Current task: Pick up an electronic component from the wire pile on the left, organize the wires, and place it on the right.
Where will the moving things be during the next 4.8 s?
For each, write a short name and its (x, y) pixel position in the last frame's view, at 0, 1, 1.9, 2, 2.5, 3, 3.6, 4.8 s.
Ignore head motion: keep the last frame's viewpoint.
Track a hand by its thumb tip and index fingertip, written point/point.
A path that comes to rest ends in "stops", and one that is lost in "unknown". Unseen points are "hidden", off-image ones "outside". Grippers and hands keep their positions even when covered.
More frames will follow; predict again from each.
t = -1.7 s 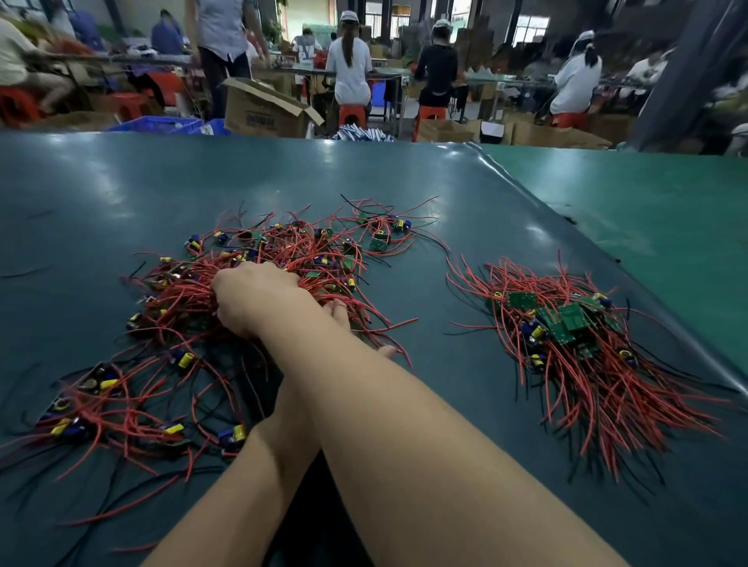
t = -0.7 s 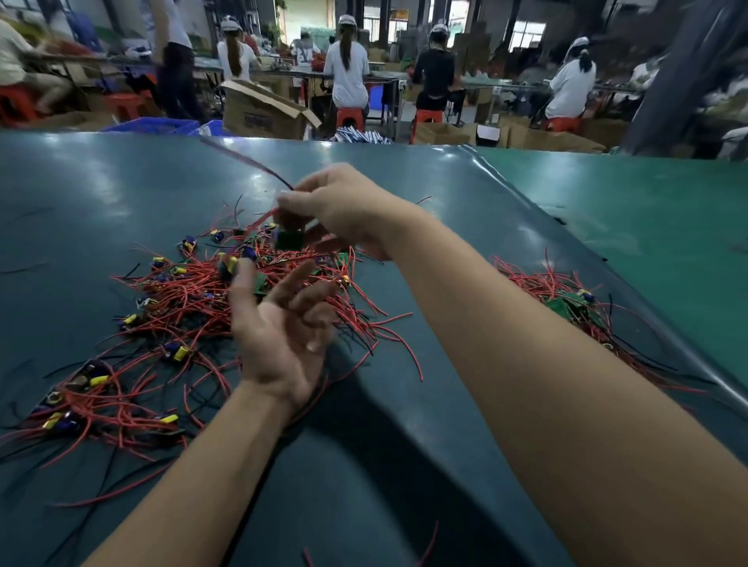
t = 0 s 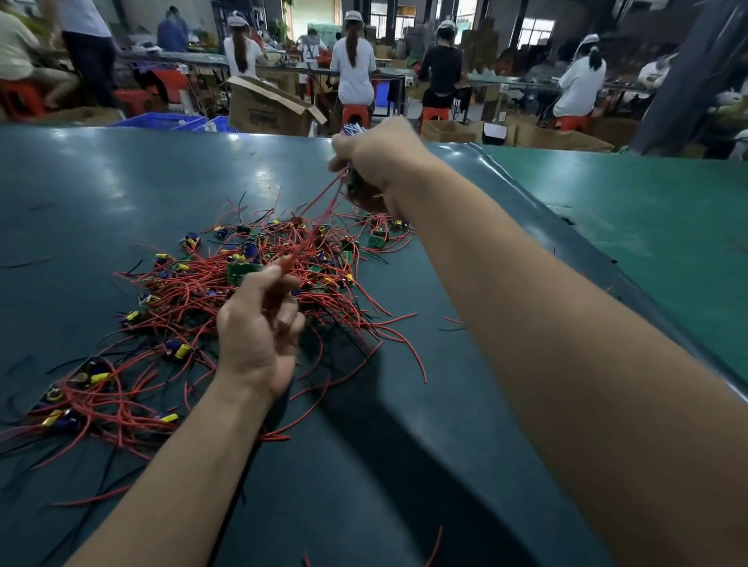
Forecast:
small green circuit board with red and black wires: (360, 185) (402, 321) (395, 316) (401, 311) (396, 314) (388, 307) (364, 297) (379, 303)
left hand: (275, 268)/(285, 267) (400, 332)/(414, 317) (370, 324)/(384, 306) (354, 329)/(381, 302) (371, 308)/(393, 311) (388, 314)/(386, 308) (369, 303)/(349, 292) (383, 296)/(374, 295)
right hand: (332, 143)/(340, 163) (407, 299)/(387, 322) (410, 309)/(407, 314) (416, 305)/(412, 311) (412, 307)/(407, 313) (471, 285)/(458, 297) (374, 341)/(376, 296) (476, 291)/(478, 298)

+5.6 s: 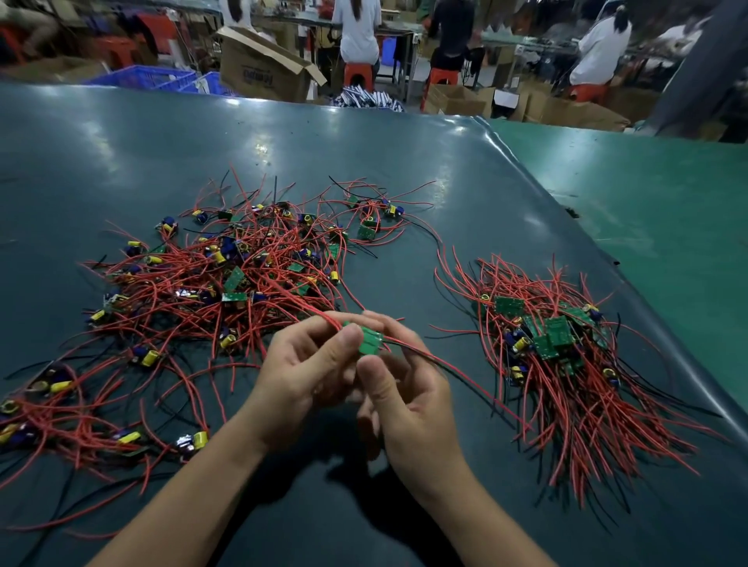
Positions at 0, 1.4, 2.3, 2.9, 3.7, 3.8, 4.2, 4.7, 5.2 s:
small green circuit board with red and black wires: (369, 341) (516, 316) stops
small green circuit board with red and black wires: hidden (228, 252) (366, 317) (382, 329) (372, 328) (363, 322) (357, 321) stops
left hand: (369, 335)/(381, 332) (235, 278)/(224, 253) (356, 325)/(362, 309) (383, 340)/(380, 323) (372, 335)/(371, 324) (367, 333)/(365, 323) (359, 326)/(355, 315) (353, 324)/(351, 312) (363, 326)/(346, 313)
right hand: (357, 353)/(356, 327) (434, 325)/(420, 336) (385, 339)/(364, 328) (404, 328)/(392, 329) (511, 301)/(507, 301) (503, 303)/(502, 298) (487, 304)/(488, 301) (446, 320)/(442, 329) (418, 324)/(416, 310)

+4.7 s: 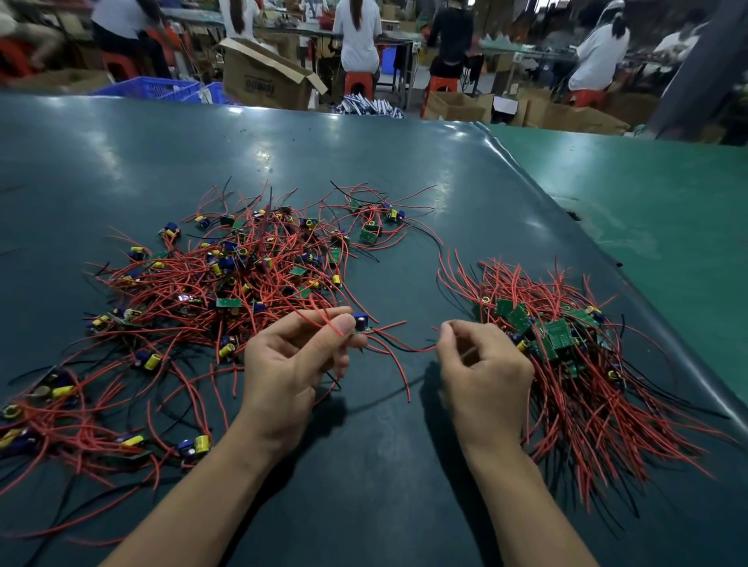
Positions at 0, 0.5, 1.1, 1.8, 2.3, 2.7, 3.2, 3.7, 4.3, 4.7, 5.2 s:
small green circuit board with red and black wires: (358, 321) (355, 324) (374, 383) (370, 401) (359, 404) (357, 412) (362, 416) (389, 385) (607, 359) stops
left hand: (355, 326)/(353, 314) (365, 328)/(348, 315) (383, 352)/(394, 365) (394, 362)/(396, 380) (394, 368)/(394, 386) (392, 375)/(395, 397) (396, 380)/(396, 399) (398, 362)/(414, 358) (298, 301)/(322, 315) (212, 279)/(205, 287) (212, 307)/(206, 287)
right hand: (449, 322)/(445, 332) (420, 326)/(418, 312) (401, 342)/(370, 338) (390, 343)/(384, 359) (416, 337)/(410, 331) (444, 323)/(445, 314) (477, 321)/(486, 320) (364, 398)/(371, 416) (515, 311)/(488, 319) (445, 325)/(426, 341) (407, 340)/(393, 361)

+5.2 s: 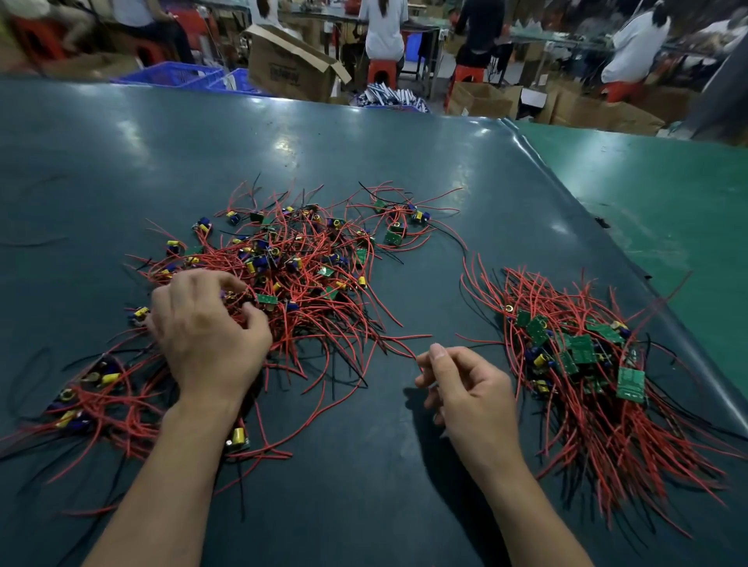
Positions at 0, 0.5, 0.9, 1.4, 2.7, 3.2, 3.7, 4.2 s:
small green circuit board with red and black wires: hidden (210, 274) (268, 259) (410, 346) (411, 359) (415, 361) (417, 365) (395, 346)
left hand: (245, 305)/(241, 286) (216, 270)/(203, 250) (269, 266)/(244, 248) (408, 357)/(402, 335) (414, 376)/(402, 353) unknown
right hand: (433, 348)/(418, 368) (428, 350)/(414, 366) (418, 353)/(407, 361) (419, 358)/(408, 339) (419, 347)/(407, 364) (425, 349)/(411, 350) (438, 340)/(417, 346) (479, 331)/(474, 331)

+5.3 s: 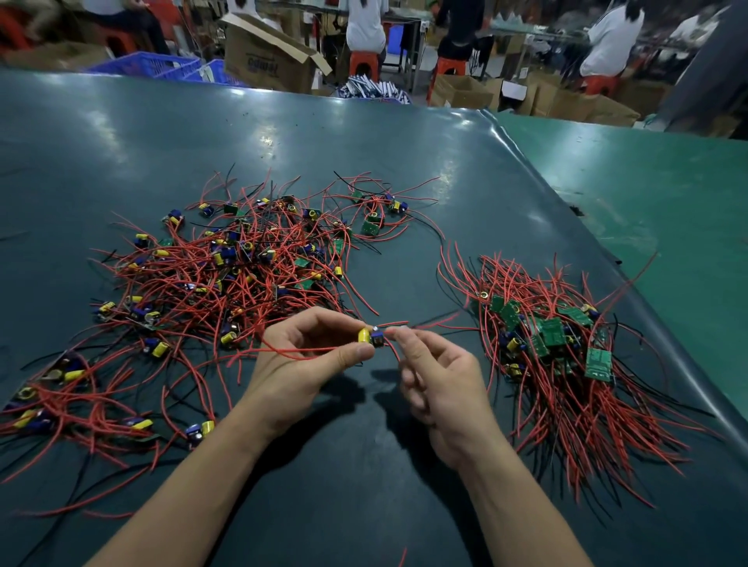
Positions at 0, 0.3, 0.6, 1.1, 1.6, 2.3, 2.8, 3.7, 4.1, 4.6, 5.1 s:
small green circuit board with red and black wires: (372, 337) (377, 340) (366, 329) (367, 372) (376, 391) (372, 415) (370, 430) (389, 351) (393, 363) (468, 309) hidden
left hand: (375, 355)/(368, 333) (379, 358)/(370, 337) (373, 342)/(361, 321) (378, 328)/(394, 376) (391, 359)/(399, 385) (398, 380)/(395, 420) (399, 392)/(395, 428) (393, 378)/(400, 361) (387, 374)/(391, 386) (296, 291)/(309, 289) (292, 299)/(294, 299)
right hand: (398, 334)/(386, 338) (441, 318)/(437, 326) (497, 313)/(496, 321) (400, 332)/(381, 357) (391, 347)/(380, 357) (451, 312)/(442, 332) (446, 321)/(465, 351) (414, 327)/(397, 326) (398, 352)/(397, 362) (470, 305)/(467, 309) (497, 318)/(487, 311)

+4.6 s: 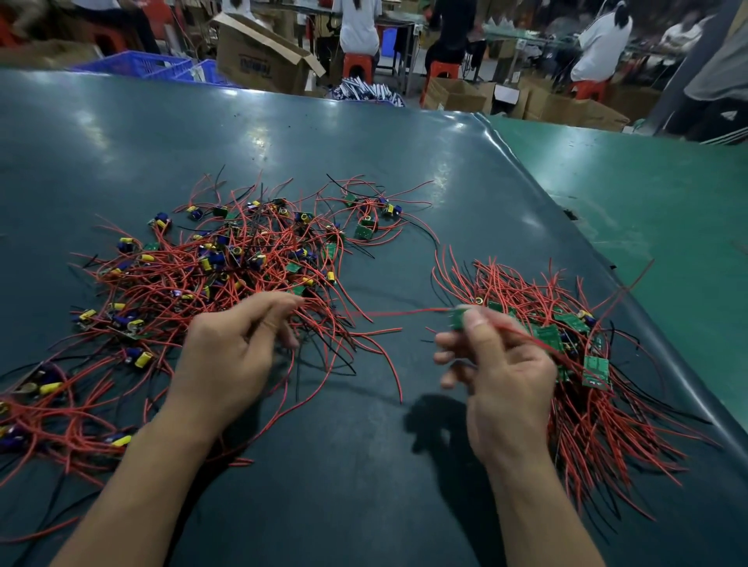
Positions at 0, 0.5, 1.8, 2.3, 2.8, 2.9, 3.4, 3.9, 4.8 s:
small green circuit board with red and black wires: hidden hidden hidden hidden hidden hidden hidden (195, 297) (311, 320)
left hand: (287, 299)/(300, 296) (282, 307)/(285, 306) (171, 284)/(168, 292) (195, 293)/(171, 293) (196, 283)/(186, 280) (181, 282)/(172, 287) (158, 276)/(146, 260) (212, 283)/(190, 287) (357, 349)/(384, 326)
right hand: (466, 313)/(463, 317) (493, 325)/(482, 318) (420, 341)/(406, 336) (421, 341)/(407, 337) (420, 340)/(408, 336) (421, 341)/(409, 335) (421, 341)/(408, 335) (422, 340)/(410, 335) (401, 328)/(358, 333)

